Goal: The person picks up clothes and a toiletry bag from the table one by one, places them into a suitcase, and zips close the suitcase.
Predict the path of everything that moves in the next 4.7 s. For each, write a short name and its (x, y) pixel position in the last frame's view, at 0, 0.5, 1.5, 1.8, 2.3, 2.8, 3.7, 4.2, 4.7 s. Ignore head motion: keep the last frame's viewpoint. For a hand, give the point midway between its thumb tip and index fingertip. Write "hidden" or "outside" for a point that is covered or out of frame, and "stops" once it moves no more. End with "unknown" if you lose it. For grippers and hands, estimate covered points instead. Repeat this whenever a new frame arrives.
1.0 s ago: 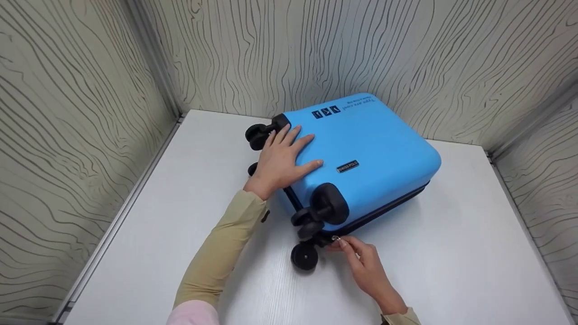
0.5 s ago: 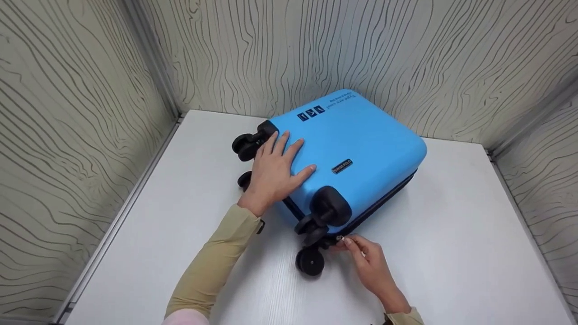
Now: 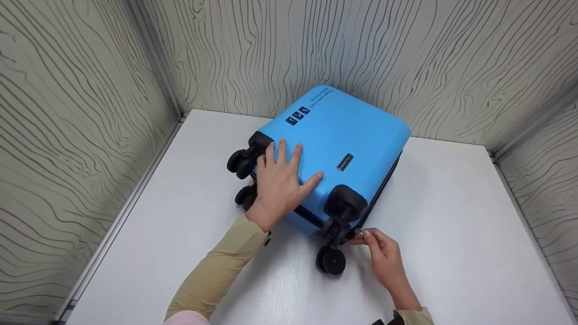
blue hard-shell suitcase: (330, 161) (333, 158) (347, 152) (347, 151) (347, 151) (347, 151) (347, 152) (349, 153) (348, 159)
left hand: (317, 167) (330, 175) (355, 178) (375, 183) (377, 182) unknown
right hand: (366, 241) (394, 227) (423, 210) (422, 214) (416, 224) (388, 229) (341, 231) (335, 223) (338, 237)

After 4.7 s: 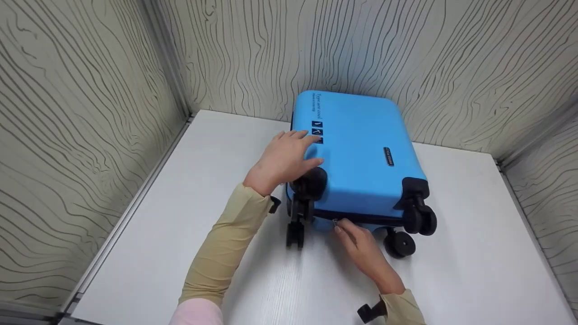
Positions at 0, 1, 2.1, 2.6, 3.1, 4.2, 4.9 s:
blue hard-shell suitcase: (354, 161) (347, 169) (314, 153) (326, 149) (332, 147) stops
left hand: (329, 157) (321, 158) (332, 177) (355, 178) (363, 173) stops
right hand: (343, 239) (343, 248) (385, 199) (403, 183) unknown

